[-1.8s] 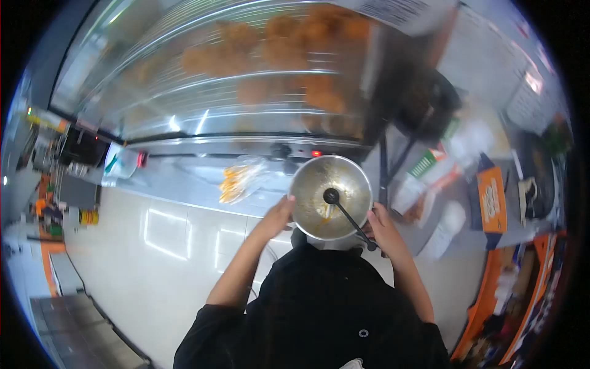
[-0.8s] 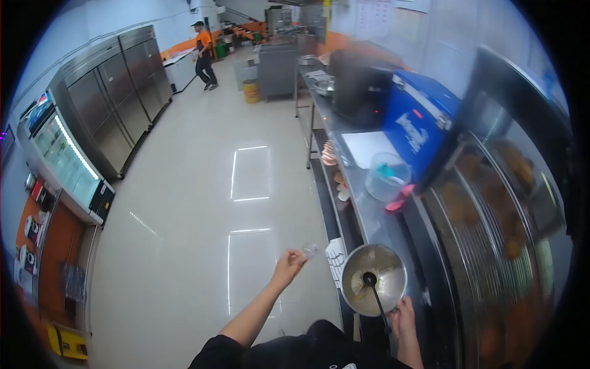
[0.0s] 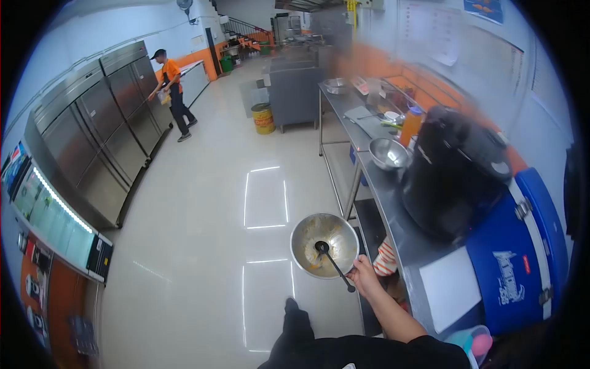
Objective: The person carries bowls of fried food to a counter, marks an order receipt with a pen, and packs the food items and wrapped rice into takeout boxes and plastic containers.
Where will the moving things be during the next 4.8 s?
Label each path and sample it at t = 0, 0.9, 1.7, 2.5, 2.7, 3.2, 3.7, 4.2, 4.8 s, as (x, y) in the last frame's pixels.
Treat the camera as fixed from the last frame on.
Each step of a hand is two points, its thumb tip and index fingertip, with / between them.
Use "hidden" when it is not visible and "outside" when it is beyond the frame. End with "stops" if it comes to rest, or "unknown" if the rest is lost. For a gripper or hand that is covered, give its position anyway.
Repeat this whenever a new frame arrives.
steel mixing bowl with black ladle: (324, 245) (340, 103) (359, 98) (359, 98) (359, 98) (359, 98) (359, 98) hidden hidden
clear plastic bag of yellow sachets: hidden (263, 155) (345, 102) (345, 102) (345, 102) (345, 102) hidden hidden hidden
steel bowl of fried chicken bites: (336, 84) (336, 84) (336, 84) (315, 86) (318, 84) (310, 127) (249, 299) outside hidden
wide steel bowl of fried chicken skin: hidden (335, 91) (335, 91) (308, 92) (304, 98) (319, 124) (345, 232) outside hidden
left hand: (242, 368)/outside (263, 153)/(262, 155) (323, 90)/(323, 91) (298, 88)/(302, 88) (292, 94)/(296, 94) (298, 112)/(307, 113) (330, 194)/(346, 201) outside unknown
right hand: (355, 259)/(353, 259) (345, 110)/(345, 110) (337, 105)/(339, 106) (323, 81)/(325, 82) (327, 79)/(330, 80) (300, 138)/(303, 141) (217, 309)/(221, 316) outside unknown

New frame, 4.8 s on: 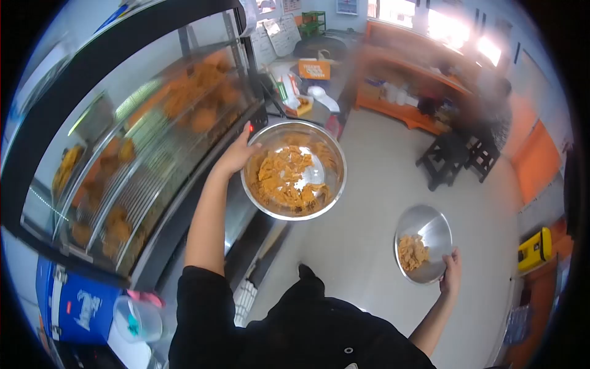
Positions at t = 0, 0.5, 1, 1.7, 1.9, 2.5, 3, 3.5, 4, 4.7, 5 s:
steel bowl of fried chicken bites: (423, 244) (388, 139) (322, 63) (259, 89) (237, 113) (188, 46) (150, 62) (150, 62) (150, 62) hidden hidden
wide steel bowl of fried chicken skin: (293, 170) (291, 103) (268, 138) (279, 233) (273, 234) (258, 221) (227, 123) (190, 52) (190, 48) hidden hidden
sliding glass door of food warmer: (189, 111) (189, 111) (189, 111) (186, 98) (150, 132) (121, 148) (121, 148) (121, 148) (124, 152) (173, 99) (216, 82)
left hand: (259, 146)/(247, 123) (266, 80)/(249, 71) (242, 119)/(233, 114) (263, 258)/(244, 263) (258, 259)/(240, 265) (236, 239)/(225, 241) (208, 121)/(187, 128) (173, 48)/(176, 53) (153, 103)/(134, 101) (225, 84)/(208, 85) (256, 71)/(241, 67)
right hand: (445, 258)/(447, 255) (410, 147)/(411, 143) (326, 56)/(311, 49) (255, 73)/(234, 72) (232, 89)/(207, 92) (216, 33)/(206, 33) (231, 33)/(216, 35) (360, 41)/(350, 37) (398, 85)/(394, 82) (347, 81)/(343, 82) (324, 89)/(325, 92)

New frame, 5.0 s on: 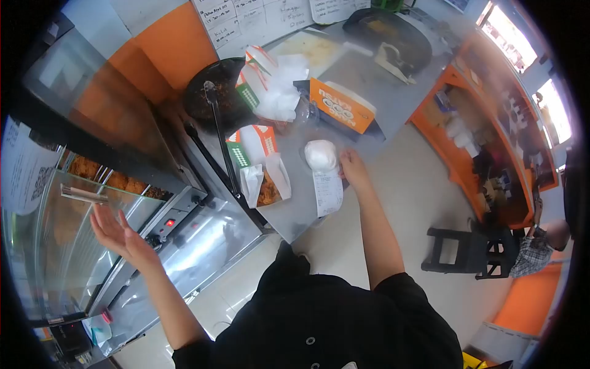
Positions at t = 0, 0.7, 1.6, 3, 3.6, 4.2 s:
paper-lined takeout box of fried chicken: (262, 170) (262, 170) (278, 197) (329, 230) (406, 108) (382, 96)
rice ball wrapped in white paper: (321, 154) (321, 154) (339, 172) (452, 70) (416, 64) (416, 58)
printed order receipt: (328, 191) (328, 191) (343, 203) (451, 107) (407, 92) (403, 95)
left hand: (121, 221)/(94, 214) (234, 199)/(235, 191) (259, 214)/(256, 203) (337, 252)/(300, 255) (399, 123)/(393, 117) (382, 104)/(369, 112)
right hand: (340, 154)/(344, 153) (343, 165)/(350, 168) (354, 184)/(351, 187) (432, 82)/(415, 75) (400, 72)/(387, 69) (374, 66)/(366, 60)

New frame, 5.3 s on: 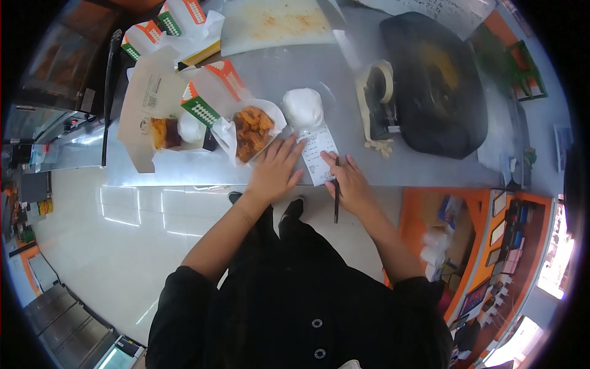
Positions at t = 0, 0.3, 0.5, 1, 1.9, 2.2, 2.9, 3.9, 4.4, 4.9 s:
black pen: (336, 189) (350, 184) (335, 158) (368, 155) (363, 151) (364, 153) (366, 162) (367, 157) (370, 164) (374, 170)
left hand: (300, 170)/(303, 142) (300, 175)/(309, 151) (298, 178)/(310, 156) (300, 182)/(311, 156) stops
right hand: (331, 182)/(332, 169) (338, 175)/(342, 162) (325, 149)/(333, 136) (353, 139)/(345, 131) (327, 144)/(339, 148) (332, 144)/(344, 150) (341, 146)/(341, 150) (338, 149)/(345, 157) (341, 153)/(349, 161) (353, 157)/(349, 165)

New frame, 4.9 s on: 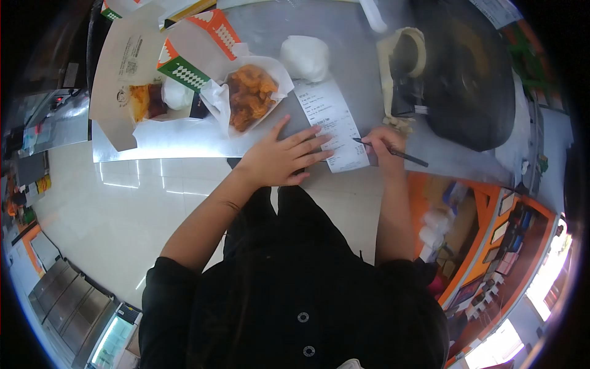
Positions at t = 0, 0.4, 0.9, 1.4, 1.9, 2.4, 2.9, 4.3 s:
paper-lined takeout box of fried chicken: (231, 78) (231, 78) (231, 78) (231, 78) (248, 91) (268, 109) (257, 106) (230, 56)
printed order receipt: (332, 125) (332, 125) (332, 125) (339, 101) (358, 119) stops
black pen: (393, 152) (386, 150) (371, 128) (368, 111) (365, 95) stops
orange and black katsu meal box: (146, 83) (146, 83) (146, 83) (146, 83) (146, 83) (157, 69) (143, 64) (91, 93)
left hand: (308, 172)/(329, 145) (310, 169)/(332, 140) (306, 171)/(331, 141) (209, 130)/(187, 112) (200, 66)/(173, 17) (187, 101)/(197, 79) (135, 118)/(139, 103) (103, 162)/(96, 156)
right hand: (371, 135)/(365, 144) (359, 139)/(359, 146) (367, 126)/(369, 114) (342, 137)/(346, 116) (296, 127)/(303, 98) (293, 134)/(309, 117) (283, 134)/(296, 118) (249, 102)/(269, 83)

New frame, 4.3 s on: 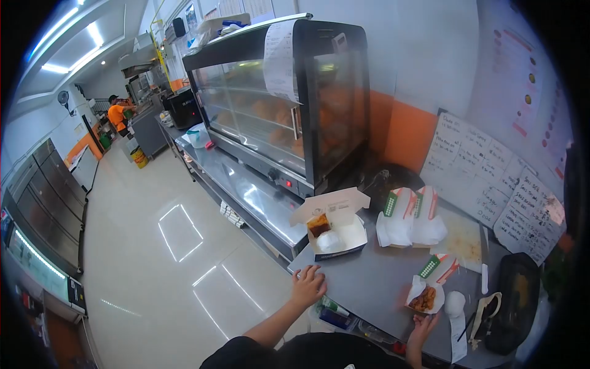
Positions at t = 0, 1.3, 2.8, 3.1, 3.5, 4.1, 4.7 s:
paper-lined takeout box of fried chicken: (430, 288) (421, 297) stops
orange and black katsu meal box: (334, 226) (334, 226) (334, 226) (334, 226) (334, 226) (335, 224) (344, 215)
white printed paper slip: hidden hidden hidden hidden (328, 342) (349, 270) (309, 262)
left hand: (324, 285)/(323, 276) (313, 307)/(325, 289) (340, 309)/(339, 311) (347, 309)/(346, 310) (327, 341)/(326, 343) (308, 252)/(317, 242) (316, 242)/(321, 241)
right hand: (429, 316)/(438, 310) outside outside outside outside (355, 284)/(369, 276) (313, 267)/(326, 261)

